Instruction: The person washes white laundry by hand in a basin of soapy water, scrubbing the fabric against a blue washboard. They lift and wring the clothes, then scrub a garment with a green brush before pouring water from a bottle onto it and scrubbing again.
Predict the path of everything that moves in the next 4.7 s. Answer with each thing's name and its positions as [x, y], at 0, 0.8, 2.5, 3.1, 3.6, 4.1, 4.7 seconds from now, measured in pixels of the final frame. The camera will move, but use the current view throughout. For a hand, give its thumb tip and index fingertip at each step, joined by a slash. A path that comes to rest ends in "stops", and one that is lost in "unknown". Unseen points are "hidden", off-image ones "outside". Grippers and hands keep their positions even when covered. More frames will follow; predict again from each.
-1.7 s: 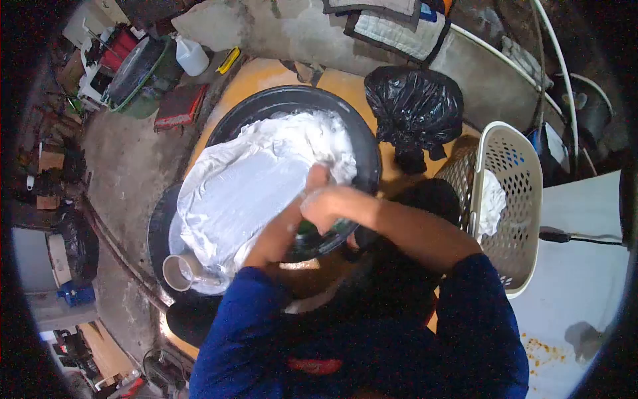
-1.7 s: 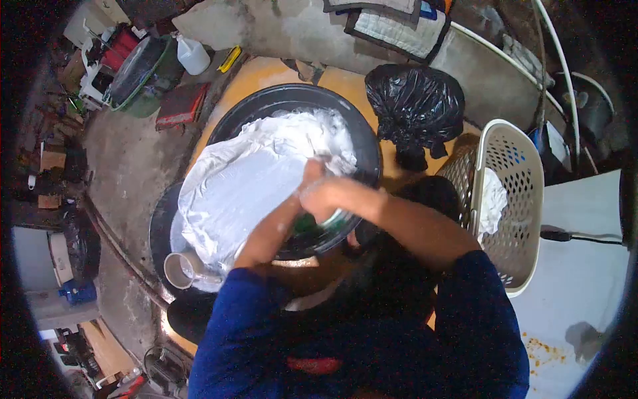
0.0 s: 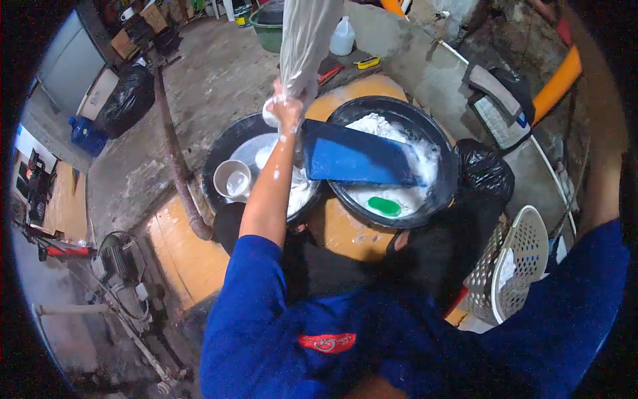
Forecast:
large white garment: [304, 50] [334, 105] [389, 90] [400, 79] hidden hidden [436, 130]
left hand: [303, 93]/[285, 80] [304, 30]/[308, 27] outside [294, 95]/[285, 85] unknown

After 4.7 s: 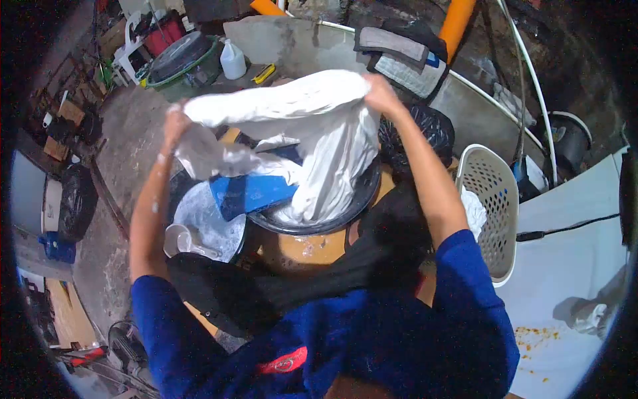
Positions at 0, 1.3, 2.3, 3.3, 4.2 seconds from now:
large white garment: [314, 125] [239, 152] [279, 150] [269, 156] [264, 151]
left hand: [194, 115]/[189, 101] [181, 107]/[182, 92] [275, 122]/[273, 106] [257, 129]/[251, 116] [257, 139]/[262, 126]
right hand: [354, 89]/[351, 85] [286, 176]/[281, 155] [290, 116]/[299, 104] [273, 110]/[286, 95] [263, 99]/[253, 94]

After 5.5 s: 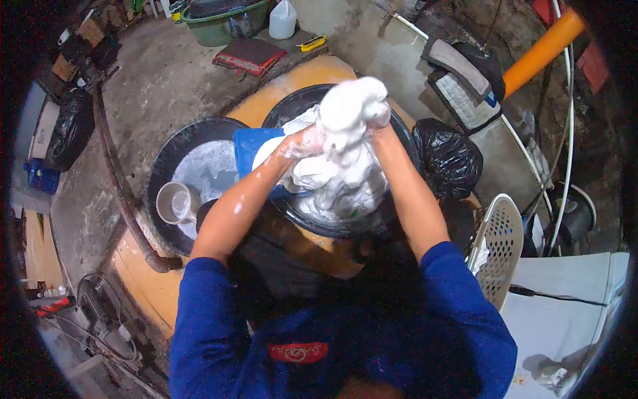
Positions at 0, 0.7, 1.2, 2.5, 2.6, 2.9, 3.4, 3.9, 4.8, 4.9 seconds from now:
large white garment: [339, 150] [337, 132] [372, 113] [373, 128] [373, 125] [379, 123] [366, 127] [368, 115] [372, 136] [377, 135]
left hand: [344, 137]/[347, 124] [363, 140]/[344, 100] [354, 98]/[356, 79] [380, 95]/[357, 60] [379, 98]/[360, 64] [376, 119]/[382, 86] [377, 95]/[368, 82] [387, 133]/[354, 70] [335, 100]/[337, 95] [336, 102]/[337, 97]
right hand: [363, 111]/[344, 97] [339, 107]/[338, 103] [387, 75]/[370, 70] [381, 94]/[370, 85] [389, 93]/[374, 84] [416, 86]/[388, 78] [364, 133]/[349, 129] [348, 96]/[347, 85] [353, 142]/[345, 133] [361, 150]/[353, 141]

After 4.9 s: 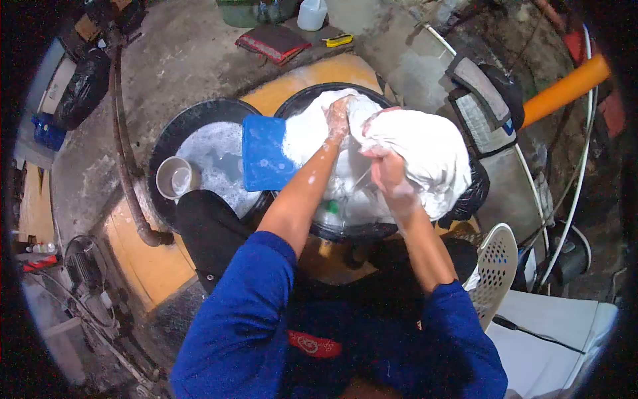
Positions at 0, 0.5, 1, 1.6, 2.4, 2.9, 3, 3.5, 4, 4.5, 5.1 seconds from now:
large white garment: [389, 145] [421, 148] [453, 106] [470, 64] [402, 135] [376, 89] [383, 92] [358, 86] [323, 112] [357, 109] [342, 119]
left hand: [353, 103]/[355, 98] [351, 117]/[350, 107] [336, 112]/[337, 106] [331, 139]/[328, 114] [458, 82]/[452, 50] [374, 127]/[346, 86] [366, 117]/[352, 92] [388, 97]/[403, 93] [342, 126]/[365, 135] [331, 117]/[346, 90] [319, 153]/[328, 141]
right hand: [371, 158]/[364, 147] [416, 170]/[414, 154] [527, 134]/[528, 78] [544, 27]/[538, 8] [411, 105]/[455, 74] [404, 90]/[399, 64] [398, 104]/[402, 74] [454, 153]/[414, 142] [351, 153]/[334, 148] [405, 86]/[405, 75] [387, 58]/[369, 48]

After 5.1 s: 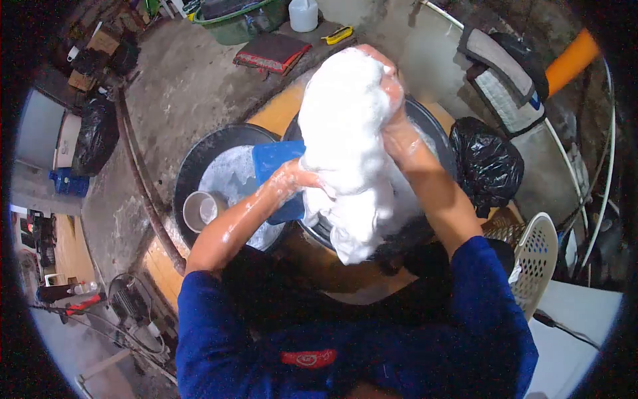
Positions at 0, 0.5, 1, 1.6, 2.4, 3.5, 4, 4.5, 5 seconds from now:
large white garment: [346, 145] [349, 138] [364, 113] [308, 151] [373, 132] [333, 83] [360, 117] [372, 152] [330, 138]
left hand: [331, 181]/[341, 162] [344, 157]/[350, 140] [400, 154]/[389, 130] [294, 133]/[305, 135] [350, 151]/[357, 132] [326, 98]/[322, 86] [348, 118]/[348, 106] [367, 143]/[372, 121] [327, 140]/[314, 124]
right hand: [380, 66]/[354, 57] [386, 79]/[359, 83] [373, 167]/[353, 162] [358, 152]/[334, 163] [376, 166]/[356, 157] [417, 94]/[406, 80] [347, 186]/[342, 184] [295, 204]/[292, 197] [336, 165]/[342, 161]

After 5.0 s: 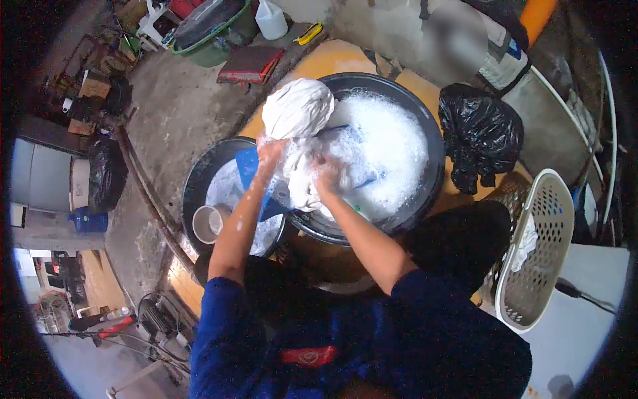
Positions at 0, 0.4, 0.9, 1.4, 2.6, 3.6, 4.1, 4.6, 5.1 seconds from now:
large white garment: [301, 135] [312, 90] [271, 94] [283, 110] [311, 156] [517, 257] [524, 244] stops
blue washboard: [274, 182] [274, 182] [274, 182] [274, 182] [274, 182] [365, 216] [304, 173] [326, 85] [369, 52]
left hand: [294, 138]/[282, 126] [279, 109]/[265, 99] [244, 124]/[247, 104] [273, 133]/[283, 117] [328, 165]/[320, 145] [381, 148]/[388, 118] [247, 177]/[248, 181] [297, 73]/[312, 72] [327, 147]/[329, 134]
right hand: [315, 159]/[320, 154] [312, 156]/[282, 171] [316, 107]/[323, 78] [255, 187]/[230, 192] [291, 160]/[299, 159] [534, 273]/[530, 272] [551, 182]/[549, 166] [353, 112]/[347, 80] [389, 91]/[388, 63]

